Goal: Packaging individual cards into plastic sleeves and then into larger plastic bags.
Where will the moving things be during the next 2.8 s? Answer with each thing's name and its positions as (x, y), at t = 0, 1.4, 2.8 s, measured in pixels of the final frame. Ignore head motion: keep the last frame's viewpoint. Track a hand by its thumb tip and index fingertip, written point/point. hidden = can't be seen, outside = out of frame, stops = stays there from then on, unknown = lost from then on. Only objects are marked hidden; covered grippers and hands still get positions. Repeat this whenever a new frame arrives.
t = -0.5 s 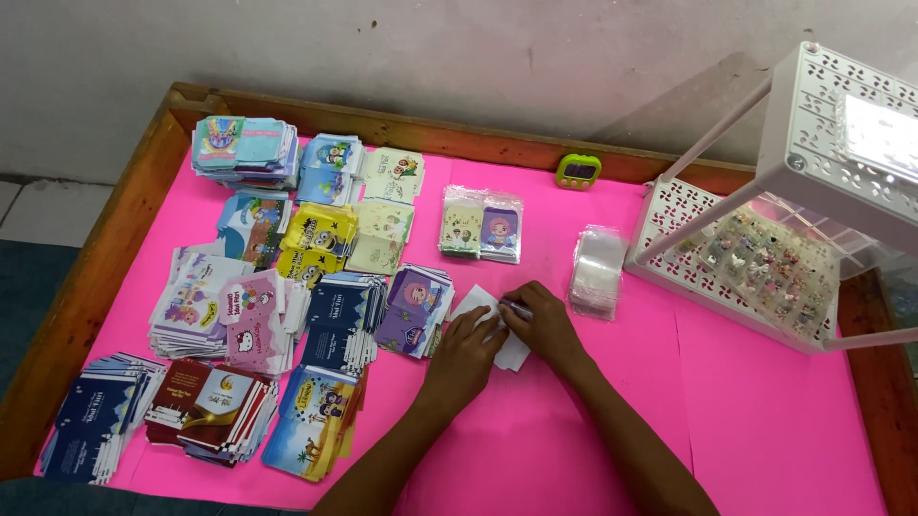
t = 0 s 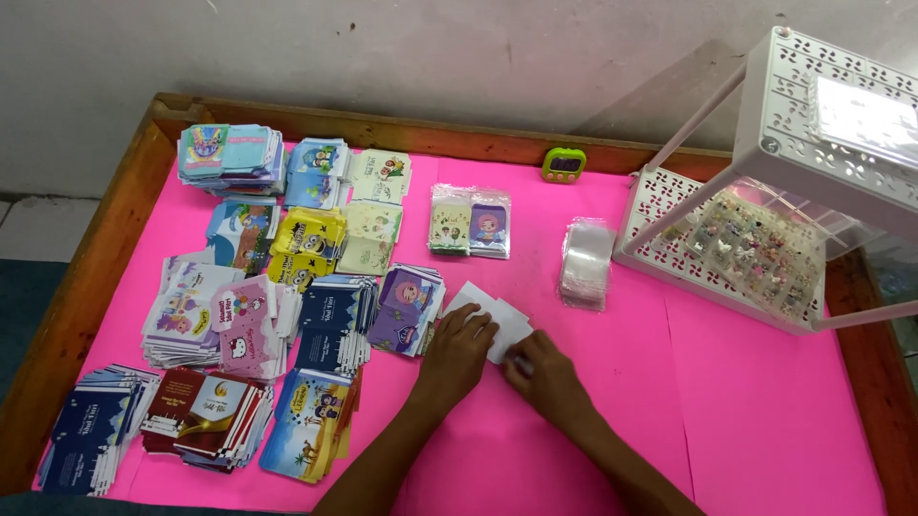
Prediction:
right hand: (508, 365)/(511, 355) (490, 302)/(495, 293) (497, 309)/(504, 300)

